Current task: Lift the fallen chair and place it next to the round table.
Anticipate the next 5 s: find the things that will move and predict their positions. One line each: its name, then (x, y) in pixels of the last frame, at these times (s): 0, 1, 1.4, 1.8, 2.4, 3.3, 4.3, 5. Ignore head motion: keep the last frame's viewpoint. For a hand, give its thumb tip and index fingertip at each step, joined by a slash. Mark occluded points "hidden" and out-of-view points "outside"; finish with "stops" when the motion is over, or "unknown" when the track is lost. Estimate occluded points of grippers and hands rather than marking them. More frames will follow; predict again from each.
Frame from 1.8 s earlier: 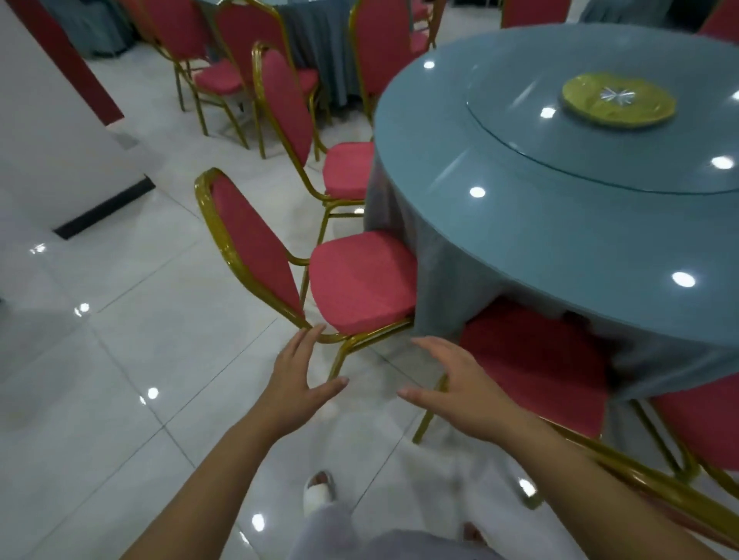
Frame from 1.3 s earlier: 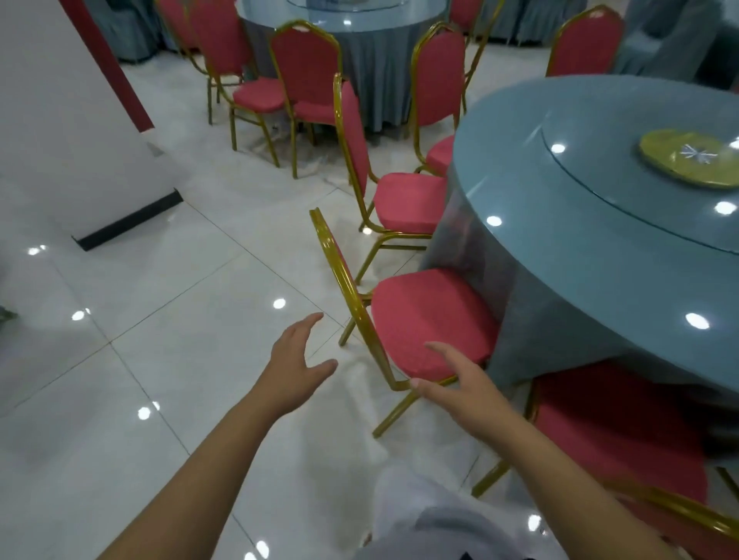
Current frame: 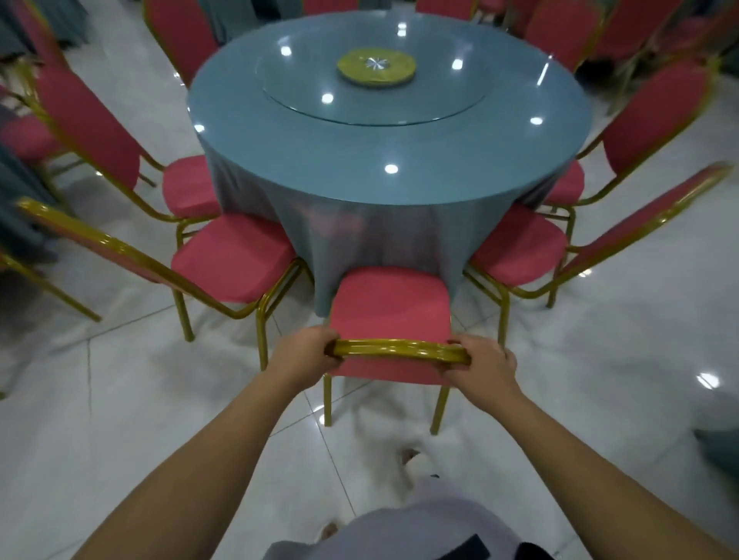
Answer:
red chair with gold frame: (390, 329) (375, 285) (372, 294) stops
red chair with gold frame: (202, 260) (202, 260) (202, 260) (202, 260) (202, 260) (196, 254) (209, 230) (197, 208)
left hand: (339, 356)/(335, 356) (328, 276)/(327, 271) (326, 304)/(308, 257) (189, 292)/(162, 252) (34, 253)/outside (37, 215)/(66, 216) (66, 173)/(95, 156) outside
right hand: (436, 366)/(443, 338) (414, 282)/(431, 229) (393, 269)/(399, 226) (228, 276)/(232, 236) (94, 258)/(126, 220) (49, 235)/(87, 221) (30, 157)/(90, 146) outside/(22, 83)

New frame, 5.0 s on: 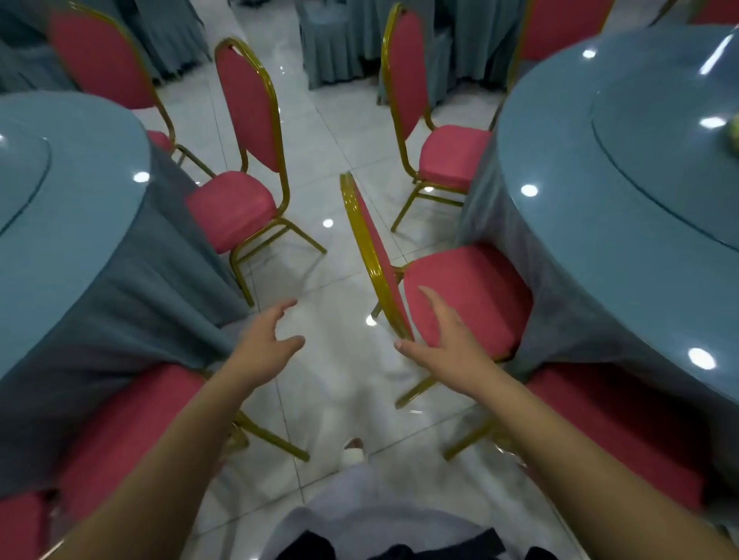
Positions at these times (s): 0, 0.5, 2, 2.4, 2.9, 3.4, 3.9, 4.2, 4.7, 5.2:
red chair with gold frame: (445, 294) (438, 283) (424, 273) (425, 246) (443, 243) (440, 247) (428, 257) (424, 263) (437, 268) (427, 264)
left hand: (303, 335)/(296, 299) (281, 231)/(283, 201) (329, 177)/(326, 172) (344, 136)/(341, 137) (369, 132)/(369, 137) (371, 137)/(380, 140) (356, 147)/(363, 153) (352, 153)/(361, 161) (360, 159)/(368, 169) (346, 159)/(358, 169)
right hand: (393, 342)/(418, 284) (310, 235)/(345, 199) (340, 233)/(367, 238) (348, 191)/(344, 194) (375, 182)/(373, 186) (370, 184)/(378, 175) (353, 199)/(355, 192) (341, 203)/(347, 184) (357, 213)/(362, 207) (345, 201)/(347, 200)

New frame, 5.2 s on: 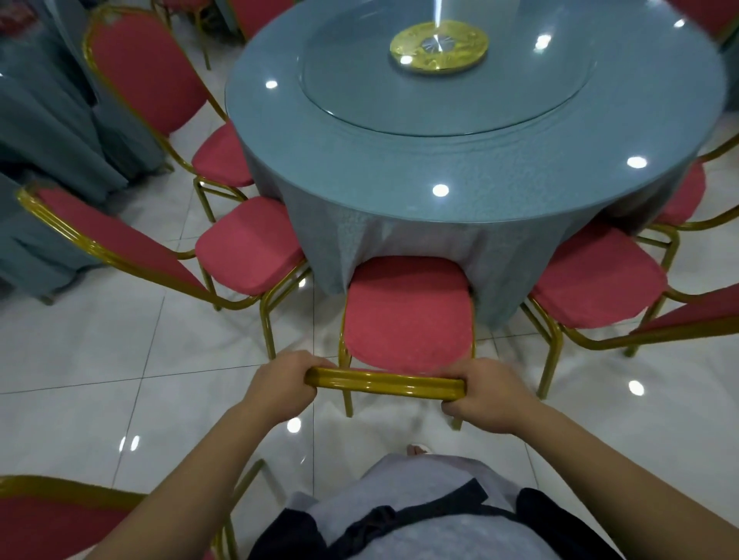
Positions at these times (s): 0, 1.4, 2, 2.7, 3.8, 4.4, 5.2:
red chair with gold frame: (404, 335) (380, 299) stops
red chair with gold frame: (219, 251) (219, 251) (219, 251) (215, 244) (243, 250) (255, 226) (255, 226)
left hand: (312, 380)/(338, 367) (100, 356)/(55, 317) (17, 280)/outside (35, 213)/(27, 170) (72, 189)/(77, 188) (55, 139)/(71, 111) (36, 62)/(41, 42)
right hand: (447, 406)/(438, 402) (142, 321)/(147, 282) (58, 244)/(82, 221) (22, 198)/(60, 195) (40, 217)/(74, 217) (32, 107)/(72, 99) (24, 47)/(55, 47)

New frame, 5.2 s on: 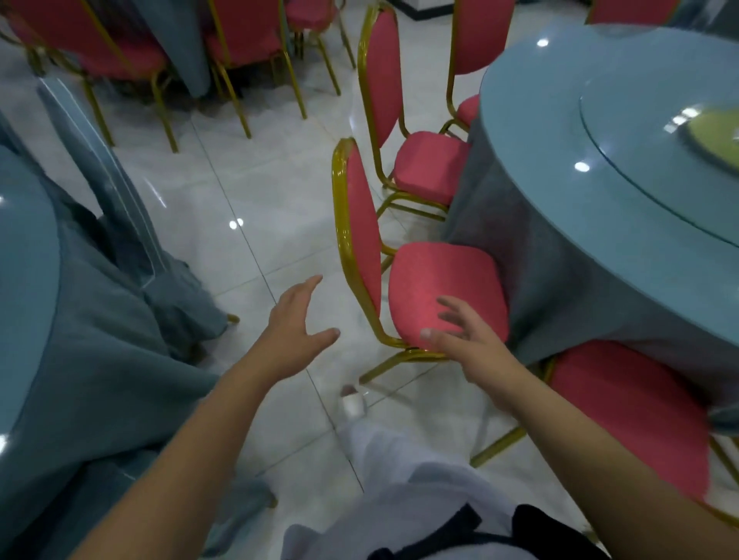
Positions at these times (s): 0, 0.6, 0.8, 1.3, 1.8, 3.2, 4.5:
red chair with gold frame: (421, 283) (419, 267) (418, 259) (406, 245) (371, 228) (434, 181) hidden
left hand: (343, 325)/(319, 273) (292, 181)/(295, 142) (320, 170)/(333, 132) (344, 158)/(347, 151) (306, 183)/(328, 170) (446, 229)/(492, 212) outside
right hand: (421, 329)/(434, 293) (311, 175)/(347, 153) (320, 183)/(348, 152) (339, 206)/(340, 207) (324, 224)/(364, 231) (464, 296)/(503, 319) unknown

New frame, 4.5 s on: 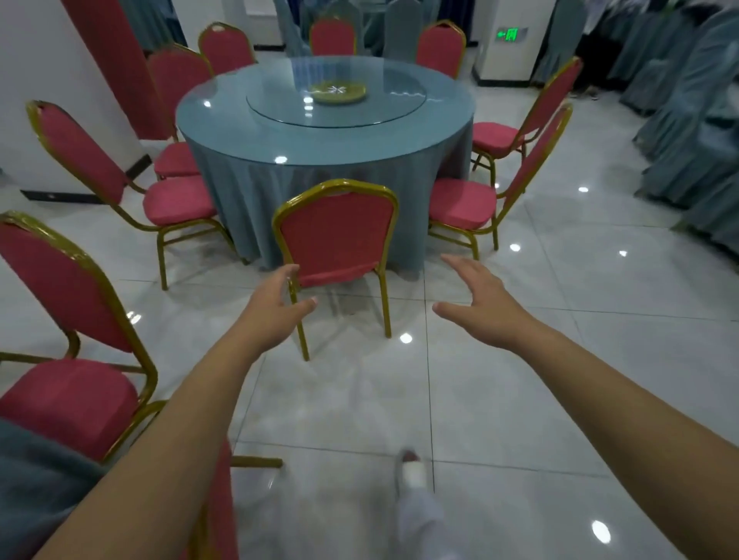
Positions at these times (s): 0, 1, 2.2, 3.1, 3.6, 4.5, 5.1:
red chair with gold frame: (337, 248) (333, 217) (331, 240) (346, 246) stops
red chair with gold frame: (485, 196) (485, 196) (485, 196) (485, 196) (485, 196) (497, 177) (511, 193)
left hand: (316, 293)/(297, 262) (310, 221)/(301, 203) (286, 220)/(293, 197) (455, 195)/(444, 185) (526, 167)/(519, 159) (554, 149)/(549, 143) (566, 173)/(562, 169)
right hand: (432, 303)/(443, 251) (370, 202)/(367, 193) (353, 213)/(355, 205) (477, 185)/(482, 178) (558, 150)/(565, 143) (566, 121)/(559, 109) (581, 148)/(576, 144)

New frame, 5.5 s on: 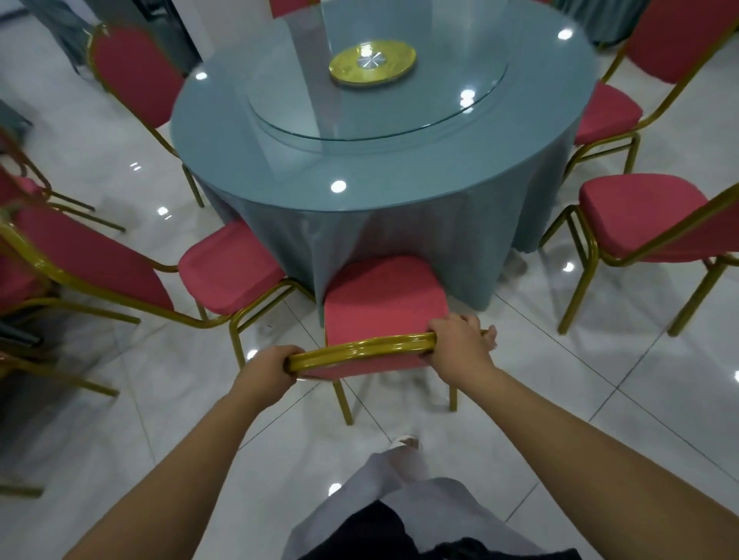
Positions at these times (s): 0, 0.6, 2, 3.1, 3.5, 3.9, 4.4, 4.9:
red chair with gold frame: (381, 323) (386, 295) hidden (409, 296) stops
red chair with gold frame: (664, 222) (664, 222) outside outside outside (723, 190) (671, 150) outside
left hand: (292, 374)/(310, 362) (381, 310)/(378, 277) outside outside outside outside (710, 183)/(710, 172) outside
right hand: (421, 350)/(427, 344) (438, 317)/(453, 274) outside outside outside outside (732, 138)/(721, 129) outside

